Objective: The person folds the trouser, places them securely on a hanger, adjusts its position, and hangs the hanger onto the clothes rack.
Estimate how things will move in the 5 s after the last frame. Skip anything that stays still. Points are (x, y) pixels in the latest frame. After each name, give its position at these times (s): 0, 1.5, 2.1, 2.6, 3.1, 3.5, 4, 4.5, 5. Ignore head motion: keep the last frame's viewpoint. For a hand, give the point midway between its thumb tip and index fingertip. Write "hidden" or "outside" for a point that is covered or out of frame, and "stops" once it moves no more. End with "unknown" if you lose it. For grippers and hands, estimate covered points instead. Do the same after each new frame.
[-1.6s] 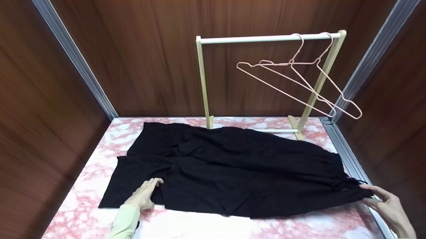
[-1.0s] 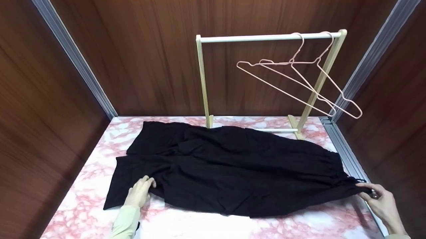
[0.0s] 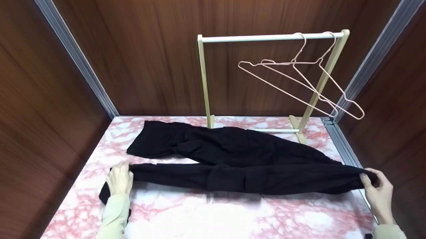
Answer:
black trousers: (238, 166) (241, 154) (236, 154) (237, 154) (233, 161) (223, 174) stops
left hand: (132, 165) (126, 111) (152, 113) (200, 151) (190, 158) (177, 168) (192, 159) (185, 160) (178, 157)
right hand: (365, 170) (362, 142) (337, 145) (301, 159) (294, 169) (290, 180) (283, 161) (281, 161) (287, 160)

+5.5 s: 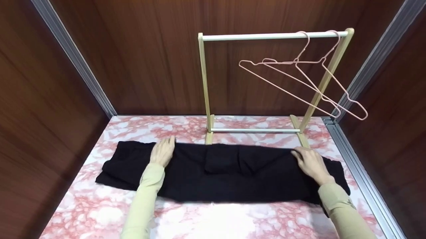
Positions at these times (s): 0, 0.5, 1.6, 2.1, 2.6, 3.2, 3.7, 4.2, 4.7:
black trousers: (223, 173) (224, 172) (225, 172) (230, 168) (228, 174) (226, 172) stops
left hand: (176, 139) (190, 135) (211, 188) (204, 176) (204, 180) (198, 180) (195, 172) (188, 177) unknown
right hand: (296, 150) (303, 150) (343, 175) (357, 153) unknown

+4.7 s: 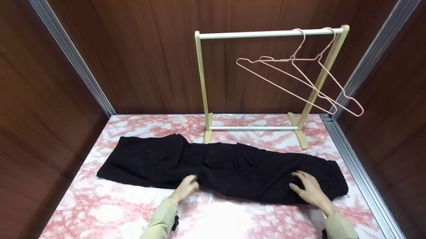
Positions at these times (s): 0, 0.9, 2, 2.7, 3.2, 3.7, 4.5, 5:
right hand: (295, 177) (293, 179) (295, 176) (344, 177) (338, 172) (344, 170) (335, 175) (349, 170)

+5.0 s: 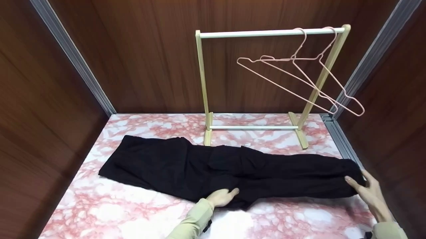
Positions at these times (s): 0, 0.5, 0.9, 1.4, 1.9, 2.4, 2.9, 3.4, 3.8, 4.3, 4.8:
left hand: (237, 188) (237, 189) (232, 193) (216, 182) (208, 180) (203, 186) (189, 167) (179, 165) (171, 164) (170, 163) (137, 163)

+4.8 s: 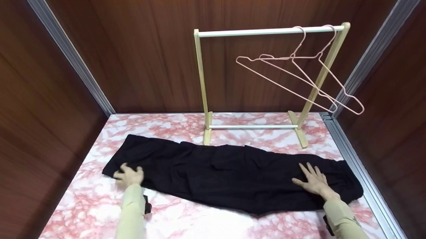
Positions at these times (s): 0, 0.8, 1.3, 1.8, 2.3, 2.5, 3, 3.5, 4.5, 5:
black trousers: (231, 177) (230, 177) (230, 178) (230, 179) (228, 189) stops
left hand: (136, 163) (118, 156) (152, 155) (171, 162) (159, 169) (149, 169) (141, 171) (145, 167) (145, 150) (203, 154)

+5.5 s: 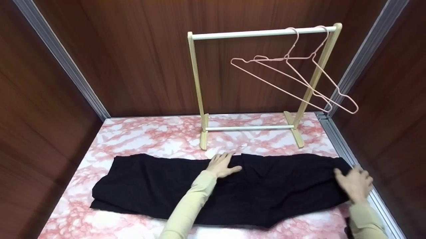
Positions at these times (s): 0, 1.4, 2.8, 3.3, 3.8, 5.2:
black trousers: (226, 191) (233, 195) (234, 203) (235, 201) (235, 196) (235, 200)
left hand: (241, 157) (258, 157) (259, 166) (257, 162) (254, 159) (254, 163)

